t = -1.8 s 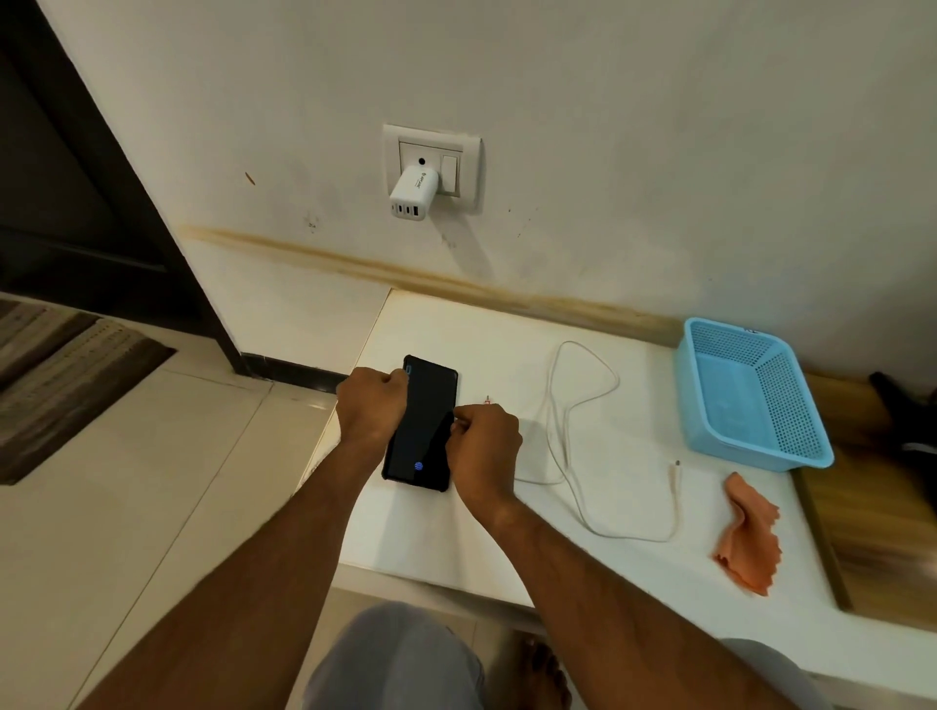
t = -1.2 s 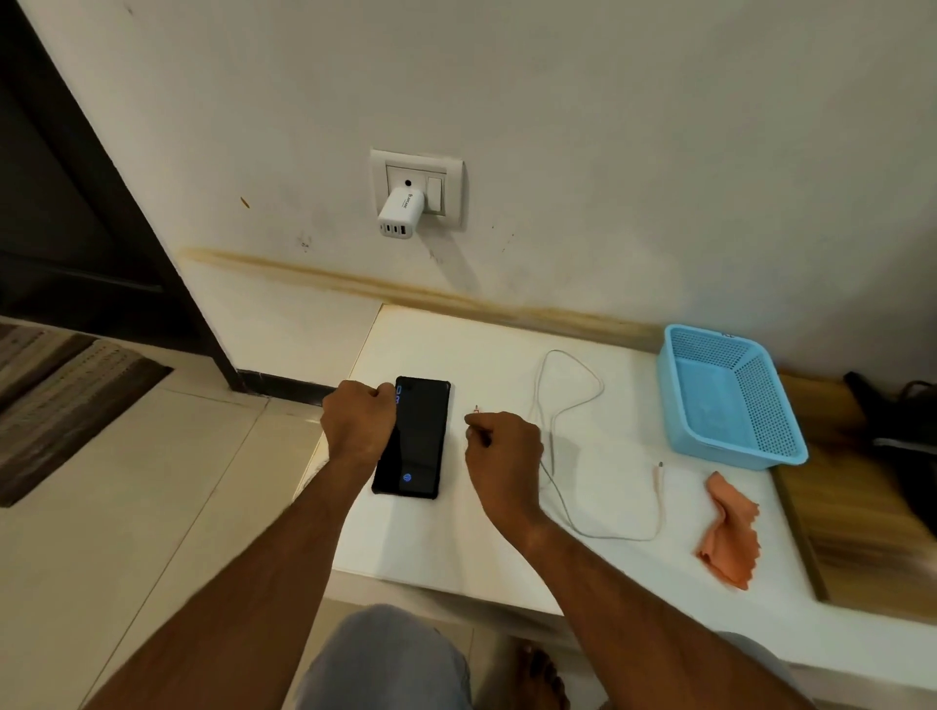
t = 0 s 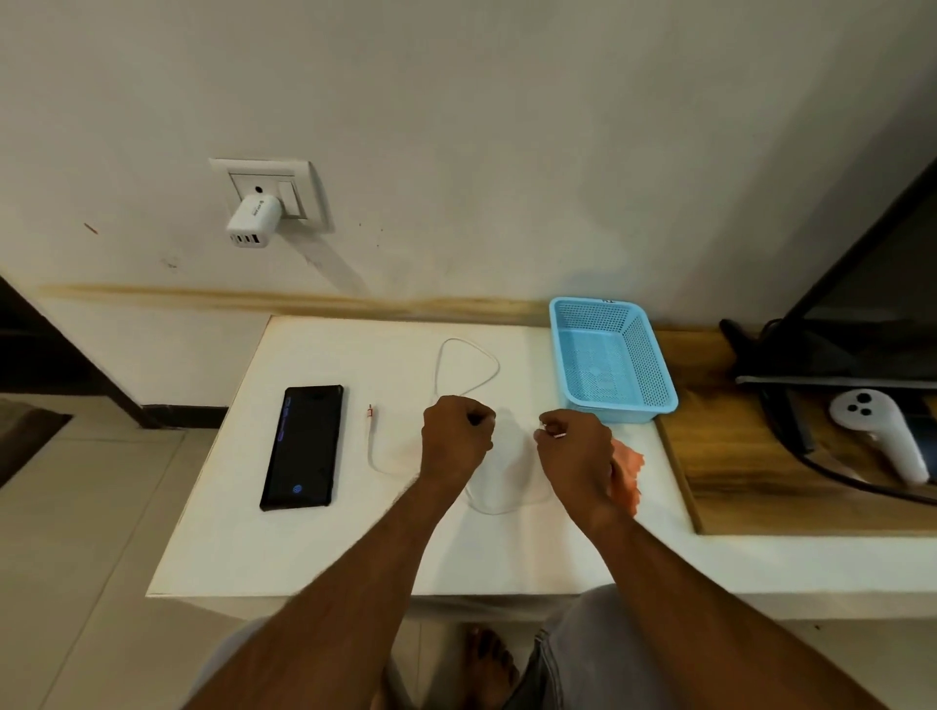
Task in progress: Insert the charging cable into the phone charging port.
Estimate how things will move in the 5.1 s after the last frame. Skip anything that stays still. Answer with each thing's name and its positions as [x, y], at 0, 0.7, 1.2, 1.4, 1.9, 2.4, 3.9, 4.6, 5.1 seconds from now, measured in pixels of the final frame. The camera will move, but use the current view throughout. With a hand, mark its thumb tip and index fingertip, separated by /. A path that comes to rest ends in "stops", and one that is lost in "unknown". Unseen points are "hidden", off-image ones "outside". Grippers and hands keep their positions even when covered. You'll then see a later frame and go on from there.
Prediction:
black smartphone: [303, 447] [303, 447] [298, 448] [307, 437] [313, 438] [310, 443] [312, 402] stops
white charging cable: [454, 398] [424, 404] [429, 413] stops
left hand: [486, 422]/[492, 426] [290, 422]/[298, 429] [286, 448]/[262, 457] [323, 434]/[290, 449] [341, 456]/[283, 442] [351, 456]/[299, 452] [282, 406]/[291, 403] [289, 404]/[304, 396] [280, 402]/[300, 391]
right hand: [537, 431]/[539, 418] [338, 451]/[349, 436] [303, 504]/[311, 498] [315, 500]/[319, 494] [331, 498]/[331, 492] [339, 495]/[344, 480] [343, 479]/[345, 464] [341, 478]/[345, 469] [334, 479]/[351, 472]

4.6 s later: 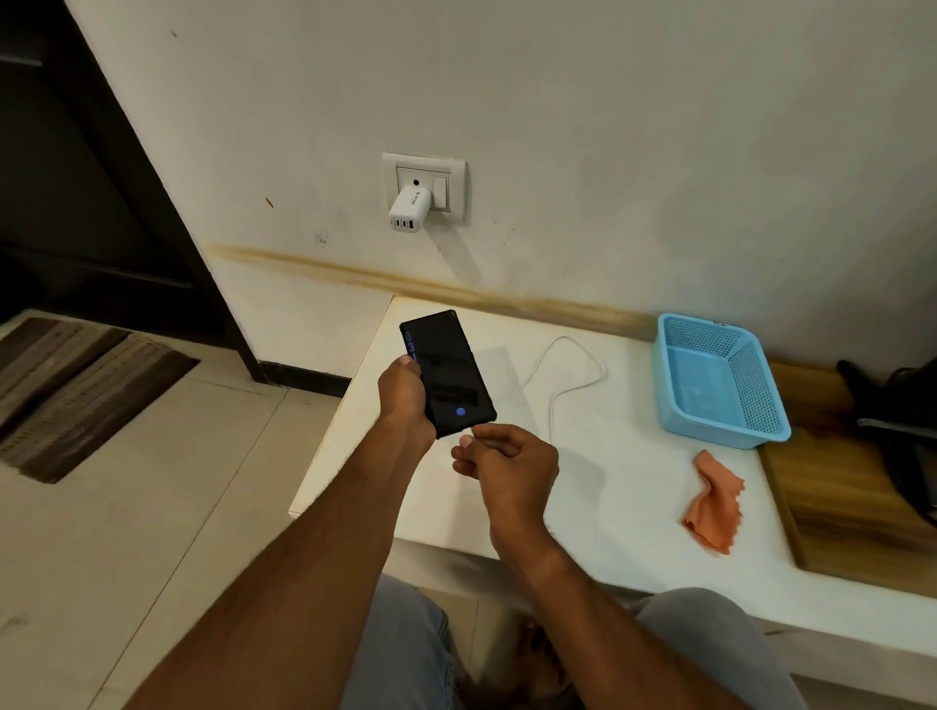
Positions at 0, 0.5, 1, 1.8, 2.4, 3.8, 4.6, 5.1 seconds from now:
black smartphone: [448, 372] [443, 371] [423, 395] [422, 404] [420, 402] stops
white charging cable: [550, 401] [551, 400] [540, 423] [540, 423] [540, 423] [549, 428] [532, 429] [531, 428]
left hand: [422, 371]/[437, 366] [416, 367]/[432, 361] [397, 375]/[416, 381] [391, 380]/[399, 393] [378, 404]/[387, 408] [426, 465]/[391, 435] [406, 443]/[389, 425] [403, 441]/[389, 425]
right hand: [467, 442]/[472, 434] [460, 442]/[475, 438] [465, 409]/[454, 427] [453, 413]/[442, 409] [391, 500]/[412, 490] [491, 466]/[488, 472] [415, 465]/[427, 470] [408, 461]/[417, 470]

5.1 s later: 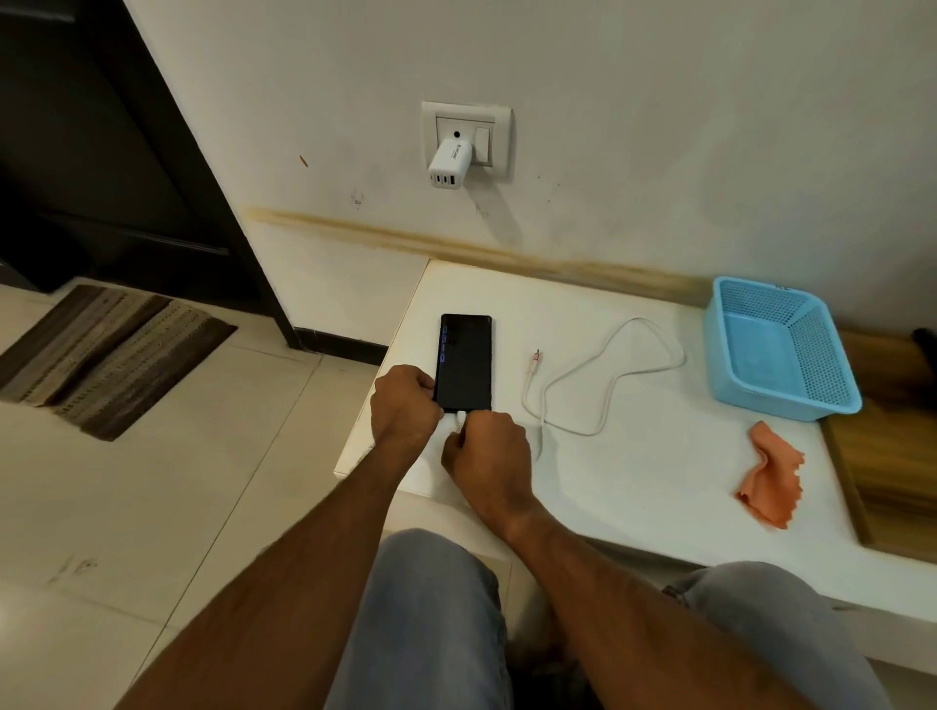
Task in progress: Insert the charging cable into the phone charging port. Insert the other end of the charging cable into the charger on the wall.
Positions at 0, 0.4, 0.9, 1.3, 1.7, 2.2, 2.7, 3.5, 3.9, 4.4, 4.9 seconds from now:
white charging cable: [578, 395] [577, 396] [578, 396] [577, 394] [592, 389] [599, 377] [601, 382] [607, 377] [598, 371] [562, 351] [489, 307]
left hand: [444, 406]/[430, 390] [440, 403]/[428, 388] [441, 405]/[429, 387] [430, 398]/[424, 383] [485, 382]/[486, 366] [547, 410]/[532, 409] [524, 400]/[515, 407] [550, 399]/[547, 389] [592, 380]/[583, 379] [550, 307]/[558, 302] [450, 231]/[455, 225]
right hand: [451, 426]/[459, 435] [448, 424]/[458, 433] [453, 425]/[461, 434] [440, 422]/[451, 430] [527, 407]/[517, 412] [567, 410]/[558, 428] [604, 446]/[593, 445] [575, 419]/[594, 435] [602, 366]/[603, 370] [564, 303]/[560, 296] [456, 219]/[453, 220]

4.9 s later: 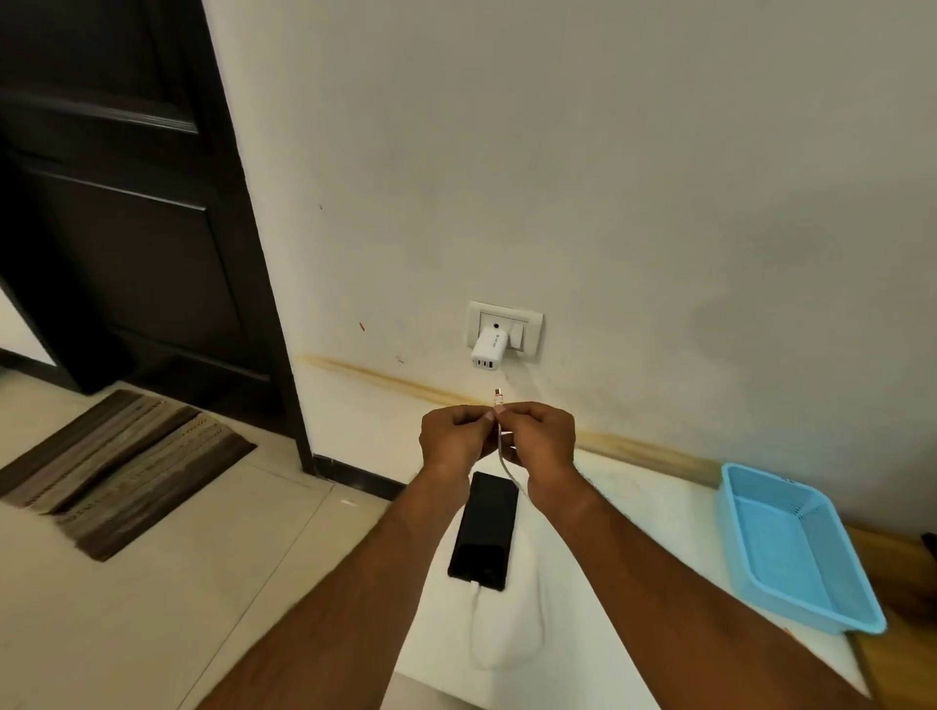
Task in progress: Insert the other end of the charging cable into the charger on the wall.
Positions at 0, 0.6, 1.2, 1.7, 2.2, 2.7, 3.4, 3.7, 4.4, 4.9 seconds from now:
white charging cable: [520, 490] [537, 541] [536, 543] [535, 545] [535, 541] [534, 542] [530, 543] [533, 560] [533, 555] [532, 551]
left hand: [491, 420]/[495, 415] [475, 391]/[481, 388] [477, 386]/[482, 382] [476, 387]/[480, 382] [481, 388]/[485, 383] [474, 388]/[482, 379] [469, 377]/[477, 376] [475, 382]/[479, 383] [482, 378]/[479, 371] [483, 378]/[480, 369]
right hand: [497, 412]/[495, 413] [478, 378]/[477, 382] [479, 370]/[481, 374] [481, 370]/[479, 378] [480, 371]/[479, 378] [476, 369]/[474, 377] [476, 366]/[472, 378] [481, 372]/[475, 377] [472, 385]/[472, 385] [476, 388]/[473, 378]

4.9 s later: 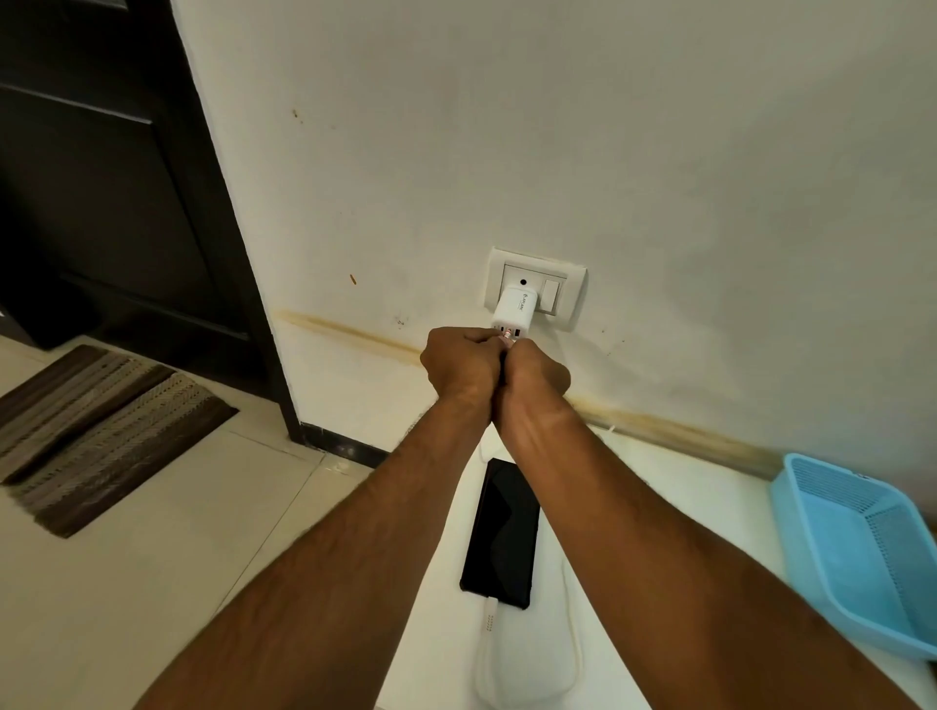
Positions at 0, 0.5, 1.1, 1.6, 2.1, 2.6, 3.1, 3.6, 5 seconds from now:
white charging cable: [565, 564] [564, 577] [564, 567] [563, 566] [565, 549] [581, 515] [585, 519] stops
left hand: [508, 348]/[504, 336] [502, 348]/[505, 337] [501, 345]/[499, 334] [497, 340]/[497, 333] [505, 334]/[498, 327] [489, 315]/[489, 324] [488, 315]/[497, 335] [538, 311]/[506, 286] [598, 421]/[595, 347]
right hand: [498, 359]/[494, 347] [483, 352]/[484, 355] [490, 351]/[489, 341] [491, 352]/[491, 337] [491, 342]/[497, 337] [553, 311]/[554, 327] [544, 298]/[548, 323] [546, 299]/[549, 320] [703, 419]/[757, 364]

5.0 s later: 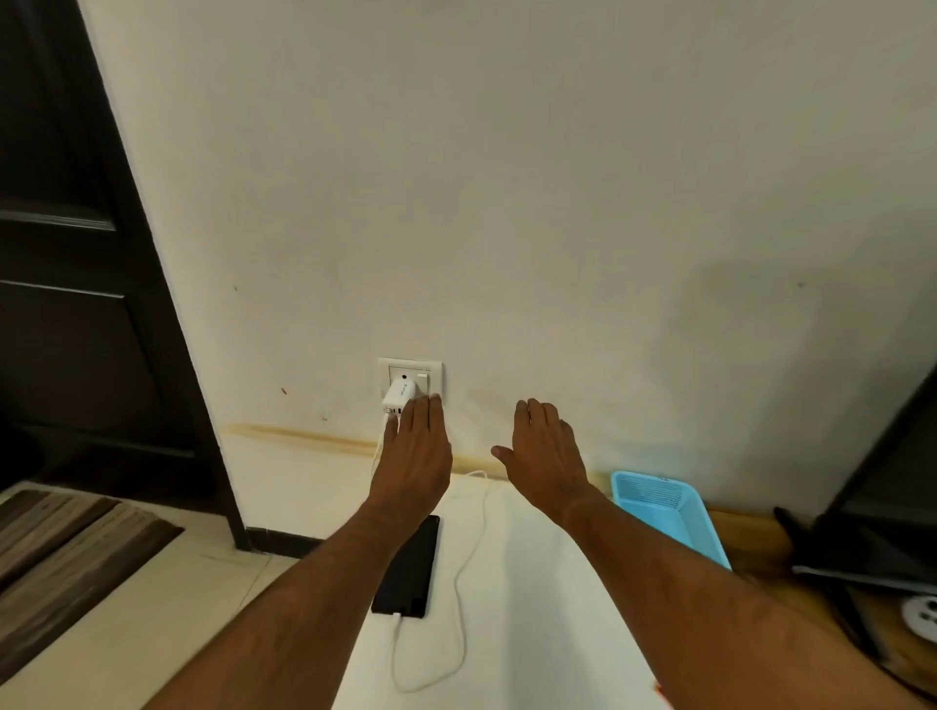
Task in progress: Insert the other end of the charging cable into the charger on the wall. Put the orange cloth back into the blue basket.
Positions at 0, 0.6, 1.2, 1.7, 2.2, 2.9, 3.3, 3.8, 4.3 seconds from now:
orange cloth: [659, 691] [659, 691] [672, 665] [682, 644] [675, 635] [681, 504] [653, 528] stops
left hand: [435, 455]/[426, 410] [504, 495]/[488, 446] [626, 633]/[608, 593] [678, 662]/[660, 635] [677, 640]/[657, 631] [696, 511]/[683, 494] [657, 528]/[652, 533] [655, 532]/[651, 535] [670, 530]/[667, 533]
right hand: [493, 442]/[522, 406] [557, 495]/[588, 452] [647, 632]/[657, 609] [684, 666]/[700, 638] [683, 651]/[686, 640] [677, 514]/[691, 497] [667, 526]/[652, 523] [658, 532]/[650, 534] [663, 550]/[654, 542]

